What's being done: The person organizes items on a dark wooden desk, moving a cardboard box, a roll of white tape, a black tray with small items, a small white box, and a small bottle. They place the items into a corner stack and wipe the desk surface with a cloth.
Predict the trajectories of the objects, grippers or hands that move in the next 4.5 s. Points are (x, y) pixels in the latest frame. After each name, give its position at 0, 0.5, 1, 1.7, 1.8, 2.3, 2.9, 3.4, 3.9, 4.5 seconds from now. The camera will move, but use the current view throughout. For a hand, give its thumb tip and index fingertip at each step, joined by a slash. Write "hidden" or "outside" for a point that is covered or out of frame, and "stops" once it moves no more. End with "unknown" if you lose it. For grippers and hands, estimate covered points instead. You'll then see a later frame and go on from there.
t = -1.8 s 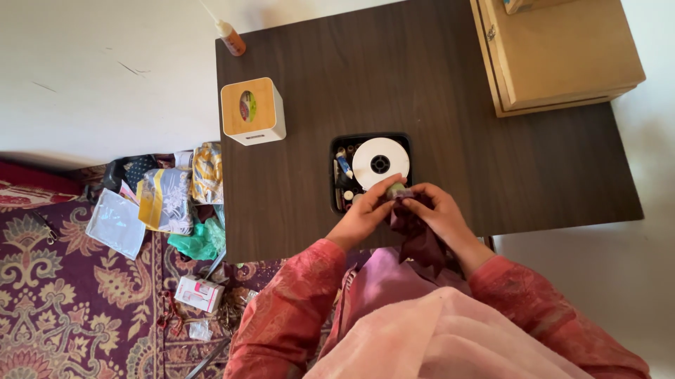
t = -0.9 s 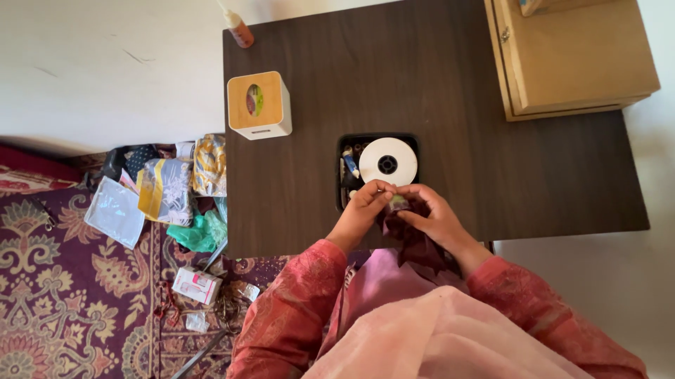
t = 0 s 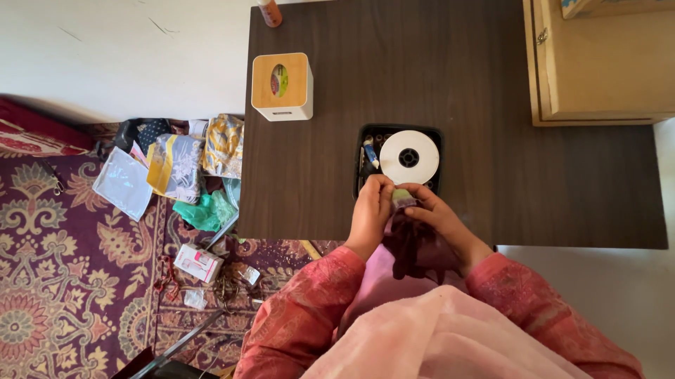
small purple bottle with green cap: (403, 198) (410, 198) (409, 195) (421, 191) (422, 193) outside stops
maroon cloth: (411, 242) (423, 241) (425, 238) (434, 240) (433, 241) (453, 247) (429, 243) (429, 243) (431, 241) (429, 236)
left hand: (387, 185)/(389, 188) (288, 180)/(291, 179) (362, 196)/(362, 179) (416, 193)/(416, 192) (416, 195)/(416, 194) (358, 185)/(347, 169) (357, 196)/(341, 172) (404, 208)/(391, 197) (405, 204)/(392, 191) (367, 199)/(357, 171)
right hand: (401, 217)/(393, 195) (411, 214)/(409, 189) (405, 205)/(409, 189) (417, 199)/(425, 188) (420, 203)/(429, 188) (439, 212)/(440, 217) (415, 201)/(425, 223) (409, 202)/(424, 225) (415, 203)/(420, 220) (426, 195)/(429, 203)

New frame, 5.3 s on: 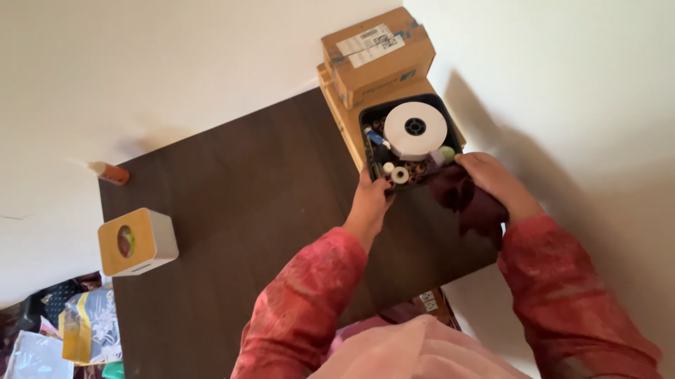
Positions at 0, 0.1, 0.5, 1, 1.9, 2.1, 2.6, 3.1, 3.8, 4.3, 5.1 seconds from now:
black tray with tape roll and spools: (410, 141) (416, 134) (417, 114) (417, 105) (419, 104) (419, 103) (416, 105) (416, 103) (439, 92) (439, 92) hidden
maroon cloth: (467, 202) (469, 191) (459, 182) (456, 185) (448, 193) (448, 191) (445, 192) (446, 191) (405, 248) (326, 283) (288, 319)
white tissue box with wooden lid: (137, 242) (137, 242) (137, 242) (137, 242) (137, 242) (137, 242) (137, 242) (137, 242) (137, 242) (137, 242) (191, 255)
left hand: (390, 182)/(368, 158) (399, 172)/(376, 149) (407, 150)/(380, 134) (397, 138)/(378, 132) (405, 150)/(386, 134) (409, 149)/(380, 128) (404, 147)/(380, 116) (401, 148)/(402, 141) (338, 223)/(330, 204) (195, 277)/(156, 264) (207, 285)/(197, 260)
right hand: (453, 154)/(453, 161) (463, 140)/(461, 148) (460, 130)/(459, 136) (458, 140)/(457, 139) (441, 149)/(451, 158) (441, 148)/(451, 156) (434, 149)/(438, 144) (437, 146)/(442, 139) (394, 212)/(388, 213) (313, 249)/(313, 250) (273, 284)/(272, 280)

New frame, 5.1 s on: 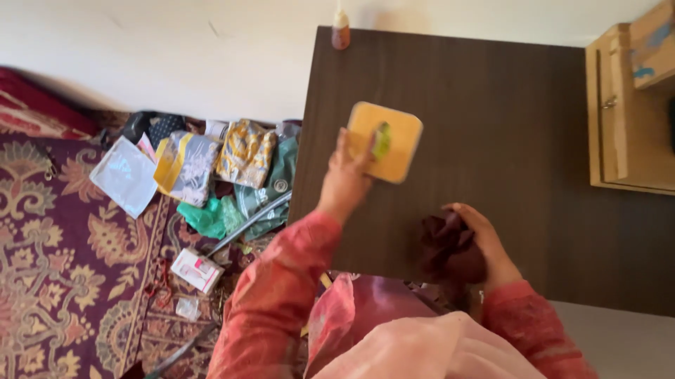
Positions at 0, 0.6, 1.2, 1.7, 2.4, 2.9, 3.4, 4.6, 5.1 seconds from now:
maroon cloth: (450, 248) (425, 281) (442, 281) (455, 267) (447, 245) (334, 298) (248, 320) (258, 270) (238, 270)
white tissue box with wooden lid: (382, 142) (374, 227) (379, 235) (391, 216) (383, 197) (393, 207) stops
white and pink NOVA box: (196, 270) (196, 270) (196, 270) (196, 270) (196, 270) (196, 270) (196, 270) (225, 275) (195, 284)
left hand: (367, 179)/(374, 151) (372, 255)/(342, 216) (363, 225)/(341, 197) (374, 211)/(344, 206) (357, 214)/(340, 204) (282, 332)/(282, 325) (233, 339)/(236, 335) (232, 282)/(232, 294) (212, 286)/(204, 295)
right hand: (456, 209)/(445, 206) (384, 252)/(388, 236) (401, 259)/(397, 247) (421, 227)/(418, 221) (430, 205)/(424, 190) (319, 276)/(316, 279) (221, 298)/(223, 302) (240, 275)/(243, 267) (223, 277)/(226, 271)

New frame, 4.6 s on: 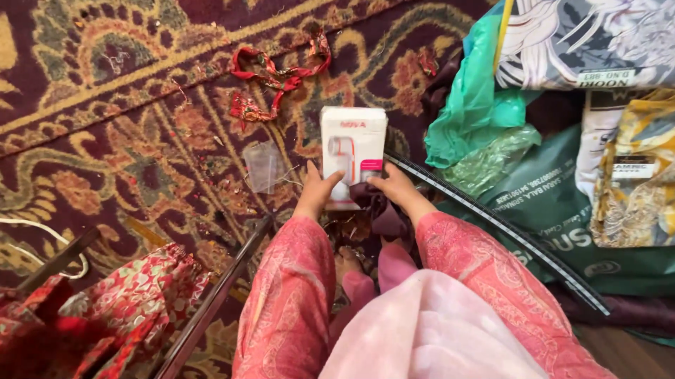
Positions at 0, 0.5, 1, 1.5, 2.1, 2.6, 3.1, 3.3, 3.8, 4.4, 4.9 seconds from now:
maroon cloth: (382, 211) (397, 231) outside hidden hidden hidden outside outside outside outside outside
white and pink NOVA box: (352, 156) (340, 165) outside hidden hidden outside outside outside outside outside outside
left hand: (343, 174)/(312, 162) (353, 215)/(316, 180) outside unknown
right hand: (359, 177)/(368, 161) (370, 200)/(375, 184) outside unknown

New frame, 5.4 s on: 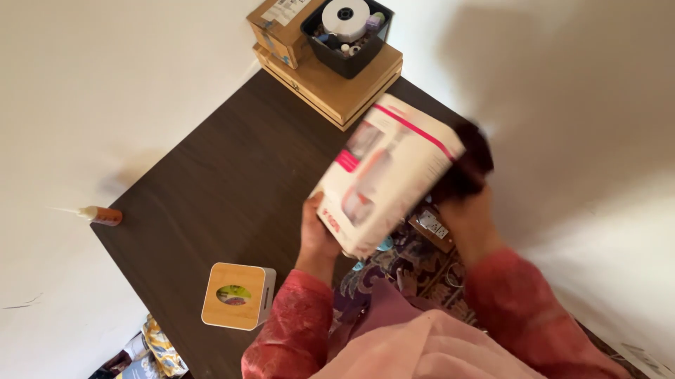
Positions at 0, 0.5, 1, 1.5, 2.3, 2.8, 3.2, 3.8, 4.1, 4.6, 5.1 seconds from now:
maroon cloth: (466, 163) (397, 248) (452, 192) (421, 134) (428, 147) (427, 145) (427, 147) (427, 150) (417, 150) (363, 202) (347, 265)
white tissue box with wooden lid: (237, 296) (237, 296) (237, 296) (237, 296) (237, 296) (237, 296) (237, 296) (237, 296) (237, 296) (237, 296) (263, 294)
white and pink NOVA box: (388, 175) (373, 176) (312, 144) (256, 60) (286, 6) outside outside outside outside stops
left hand: (321, 191)/(340, 185) (316, 194)/(316, 183) (269, 173)/(276, 168) (213, 93)/(229, 95) (247, 37)/(251, 41) (245, 10)/(248, 18) (276, 3)/(237, 14) (296, 23)/(248, 20) (293, 75)/(253, 78) (297, 259)/(265, 259) (311, 304)/(276, 294)
right hand: (440, 211)/(452, 169) (449, 202)/(460, 178) (451, 175)/(450, 168) (427, 124)/(422, 128) (433, 149)/(426, 144) (435, 148)/(429, 146) (440, 147)/(431, 147) (435, 149)/(430, 150) (420, 145)/(413, 140) (336, 176)/(357, 197) (321, 261)/(333, 263)

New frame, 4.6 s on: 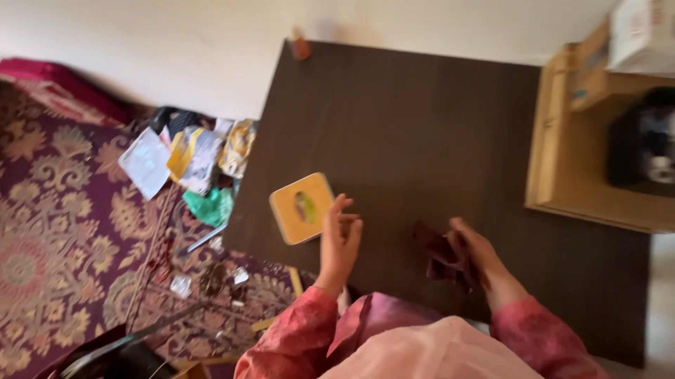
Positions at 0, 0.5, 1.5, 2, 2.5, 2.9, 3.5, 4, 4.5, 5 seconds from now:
maroon cloth: (445, 255) (376, 267) (505, 295) (541, 294) (557, 295) (560, 290) (555, 289) (556, 289) (552, 284) (536, 280)
white tissue box with wooden lid: (304, 208) (315, 212) (517, 174) outside outside outside outside outside outside outside
left hand: (358, 223)/(344, 196) (326, 253)/(318, 220) (475, 218)/(483, 184) (625, 166)/(653, 126) (654, 133)/outside (654, 143)/outside outside/(622, 83) outside/(616, 71) outside/(653, 21) outside
right hand: (456, 215)/(446, 245) (367, 243)/(369, 251) (517, 264)/(501, 269) (566, 270)/(547, 267) (578, 271)/(576, 289) (580, 265)/(571, 285) (576, 264)/(565, 273) (576, 264)/(570, 274) (570, 267)/(563, 274) (554, 264)/(546, 273)

